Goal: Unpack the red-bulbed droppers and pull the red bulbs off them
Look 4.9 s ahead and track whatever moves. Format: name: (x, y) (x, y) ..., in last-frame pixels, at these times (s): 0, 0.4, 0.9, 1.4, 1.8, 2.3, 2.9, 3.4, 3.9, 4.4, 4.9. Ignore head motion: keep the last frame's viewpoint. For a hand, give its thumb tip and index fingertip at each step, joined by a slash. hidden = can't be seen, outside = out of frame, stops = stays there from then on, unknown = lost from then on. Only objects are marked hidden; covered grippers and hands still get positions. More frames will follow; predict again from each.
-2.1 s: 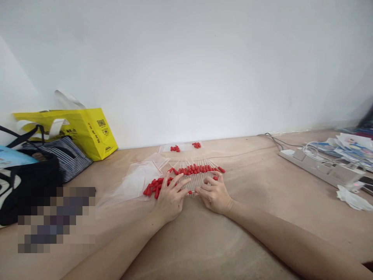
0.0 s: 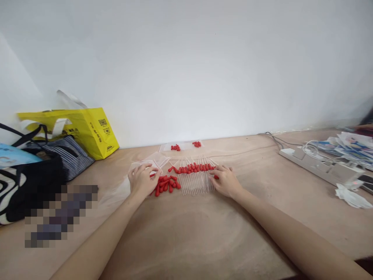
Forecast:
red dropper bulb: (170, 170) (170, 169) (170, 172) (189, 187) (189, 189) (189, 190) (157, 173) (152, 177) stops
clear glass dropper tube: (177, 163) (177, 163) (178, 168) (198, 185) (197, 189) (197, 191) (210, 167) (213, 178) (211, 179) hidden hidden
left hand: (159, 171)/(158, 172) (174, 168)/(168, 174) (173, 172)/(172, 173) (186, 188)/(187, 187) (190, 189)/(193, 188) (187, 190)/(192, 191) (161, 172)/(160, 168) (149, 175)/(143, 181) (198, 202)/(202, 189) (201, 190)/(203, 180) (181, 167)/(178, 170)
right hand: (211, 177)/(210, 176) (219, 176)/(219, 178) (218, 170)/(217, 170) (199, 185)/(193, 184) (200, 186)/(194, 189) (201, 187)/(197, 190) (212, 171)/(207, 167) (218, 179)/(212, 178) (217, 178)/(211, 177) (224, 167)/(221, 168) (212, 175)/(210, 176)

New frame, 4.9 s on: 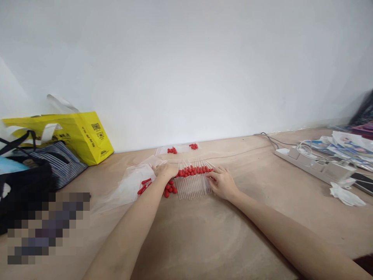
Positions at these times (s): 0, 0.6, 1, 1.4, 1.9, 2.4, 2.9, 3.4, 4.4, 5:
red dropper bulb: (173, 173) (177, 181) (181, 190) (182, 190) (186, 192) (187, 196) (186, 195) (146, 176) hidden hidden
clear glass dropper tube: hidden (169, 162) (190, 185) (193, 187) (194, 192) (194, 196) (194, 196) (208, 172) (209, 183) hidden
red dropper bulb: hidden hidden (162, 173) (162, 173) (162, 173) (162, 173) (162, 173) (162, 173) (163, 167) (179, 191)
clear glass dropper tube: hidden hidden (168, 166) (168, 166) (168, 166) (168, 166) (168, 166) (168, 166) (168, 159) (189, 186)
left hand: (178, 171)/(175, 174) (170, 170)/(167, 177) (180, 190)/(179, 192) (181, 190)/(179, 191) (185, 192)/(189, 189) (184, 195)/(189, 194) (180, 195)/(187, 197) (149, 176)/(146, 175) (165, 167)/(163, 170) (177, 192)/(176, 194)
right hand: (210, 178)/(207, 179) (205, 183)/(204, 182) (196, 188)/(195, 178) (194, 190)/(194, 180) (194, 191)/(189, 189) (194, 193)/(193, 195) (195, 194)/(195, 195) (211, 175)/(206, 174) (211, 179)/(208, 183) (203, 183)/(200, 175)

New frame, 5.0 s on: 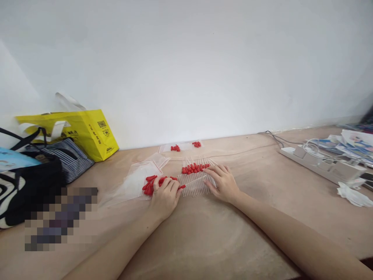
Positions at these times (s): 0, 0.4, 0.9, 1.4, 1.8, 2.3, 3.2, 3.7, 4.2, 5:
red dropper bulb: (182, 187) (187, 189) (189, 190) (190, 191) (189, 192) (158, 170) hidden hidden hidden hidden
clear glass dropper tube: (192, 183) (195, 187) (196, 190) (196, 192) (195, 192) (204, 170) (205, 181) hidden hidden hidden
red dropper bulb: (221, 168) (221, 168) (221, 168) (221, 168) (221, 168) (221, 168) (221, 168) (220, 166) (220, 164) (202, 179)
clear glass dropper tube: hidden hidden hidden hidden (214, 163) (214, 163) (214, 163) (214, 161) (213, 159) (203, 176)
left hand: (180, 188)/(179, 191) (187, 189)/(186, 188) (186, 190)/(192, 189) (184, 192)/(190, 193) (185, 193)/(190, 193) (161, 171)/(162, 171) (177, 191)/(177, 194) (177, 191)/(177, 194) (178, 189)/(179, 192) (181, 190)/(177, 192)
right hand: (205, 180)/(203, 172) (197, 188)/(190, 185) (197, 188)/(192, 189) (197, 189)/(194, 190) (196, 188)/(195, 190) (208, 174)/(203, 169) (208, 178)/(203, 181) (214, 168)/(215, 170) (219, 164)/(221, 171) (198, 186)/(196, 180)

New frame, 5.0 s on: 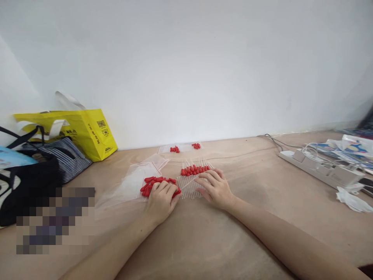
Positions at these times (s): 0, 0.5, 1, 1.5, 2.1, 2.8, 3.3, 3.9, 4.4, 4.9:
red dropper bulb: (202, 181) (185, 195) (185, 196) (162, 182) (150, 179) hidden hidden hidden hidden hidden
clear glass dropper tube: (202, 178) (192, 194) (193, 196) (199, 187) (204, 172) (201, 183) hidden hidden hidden hidden
red dropper bulb: hidden (216, 172) (216, 172) (216, 172) (216, 172) (216, 172) (216, 172) (214, 170) (188, 191) (190, 192)
clear glass dropper tube: hidden hidden hidden hidden hidden (211, 165) (211, 164) (205, 174) (197, 188) (197, 193)
left hand: (180, 191)/(176, 193) (185, 193)/(183, 194) (183, 195)/(187, 195) (172, 193)/(178, 192) (151, 179)/(154, 176) (168, 182)/(167, 183) (166, 180)/(166, 180) (169, 183)/(170, 184) (189, 191)/(191, 189) (187, 193)/(194, 188)
right hand: (197, 188)/(196, 182) (194, 191)/(189, 191) (195, 193)/(192, 195) (201, 190)/(198, 191) (210, 180)/(200, 173) (202, 184)/(199, 184) (214, 168)/(217, 168) (211, 163)/(212, 166) (195, 189)/(196, 188) (198, 191)/(191, 189)

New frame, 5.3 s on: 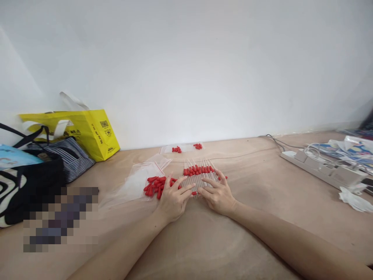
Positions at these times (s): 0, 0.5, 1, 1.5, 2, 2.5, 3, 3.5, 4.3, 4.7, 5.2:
red dropper bulb: (194, 194) (192, 194) (172, 176) stops
clear glass dropper tube: (200, 194) (200, 195) (215, 169) (210, 180) hidden hidden hidden hidden hidden hidden hidden
red dropper bulb: hidden (216, 170) (217, 171) (217, 171) (218, 172) (215, 165) (192, 191) (195, 192) (194, 194) (188, 190) (188, 190)
clear glass dropper tube: hidden hidden hidden hidden (214, 165) (215, 151) (203, 189) (202, 193) (201, 195) (217, 169) (210, 181)
left hand: (190, 193)/(196, 194) (188, 194)/(193, 197) (175, 177)/(175, 176) (174, 170)/(172, 173) (176, 194)/(176, 195) (184, 198)/(185, 200) (193, 192)/(196, 188) (193, 195)/(198, 188) (189, 195)/(193, 199) (188, 192)/(191, 191) (190, 192)/(191, 188)
right hand: (203, 190)/(198, 193) (203, 191)/(200, 193) (218, 174)/(211, 170) (214, 179)/(209, 180) (220, 166)/(221, 164) (213, 162)/(213, 163) (202, 190)/(202, 188) (203, 193)/(194, 192) (204, 193)/(198, 197) (218, 174)/(210, 171) (213, 179)/(209, 182)

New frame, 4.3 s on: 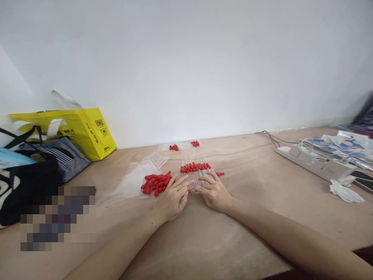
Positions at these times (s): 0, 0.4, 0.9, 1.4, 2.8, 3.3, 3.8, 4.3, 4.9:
clear glass dropper tube: (197, 191) (213, 166) (207, 178) hidden hidden hidden hidden hidden hidden
red dropper bulb: (208, 166) (208, 166) (208, 166) (208, 166) (209, 165) (190, 183) (188, 189) (190, 192) (190, 193)
clear glass dropper tube: hidden hidden hidden (204, 159) hidden (202, 180) (196, 189) (197, 192) (197, 193)
left hand: (185, 192)/(190, 196) (185, 189)/(188, 188) (187, 189)/(188, 185) (190, 191)/(186, 189) (186, 193)/(189, 188) (189, 191)/(192, 178) (187, 190)/(192, 187) (185, 192)/(192, 193) (184, 192)/(192, 195)
right hand: (200, 190)/(195, 194) (214, 171)/(207, 168) (210, 176)/(206, 179) (191, 190)/(189, 189) (207, 164)/(207, 163) (196, 183)/(197, 181) (200, 189)/(195, 188) (200, 189)/(193, 191) (201, 190)/(194, 192)

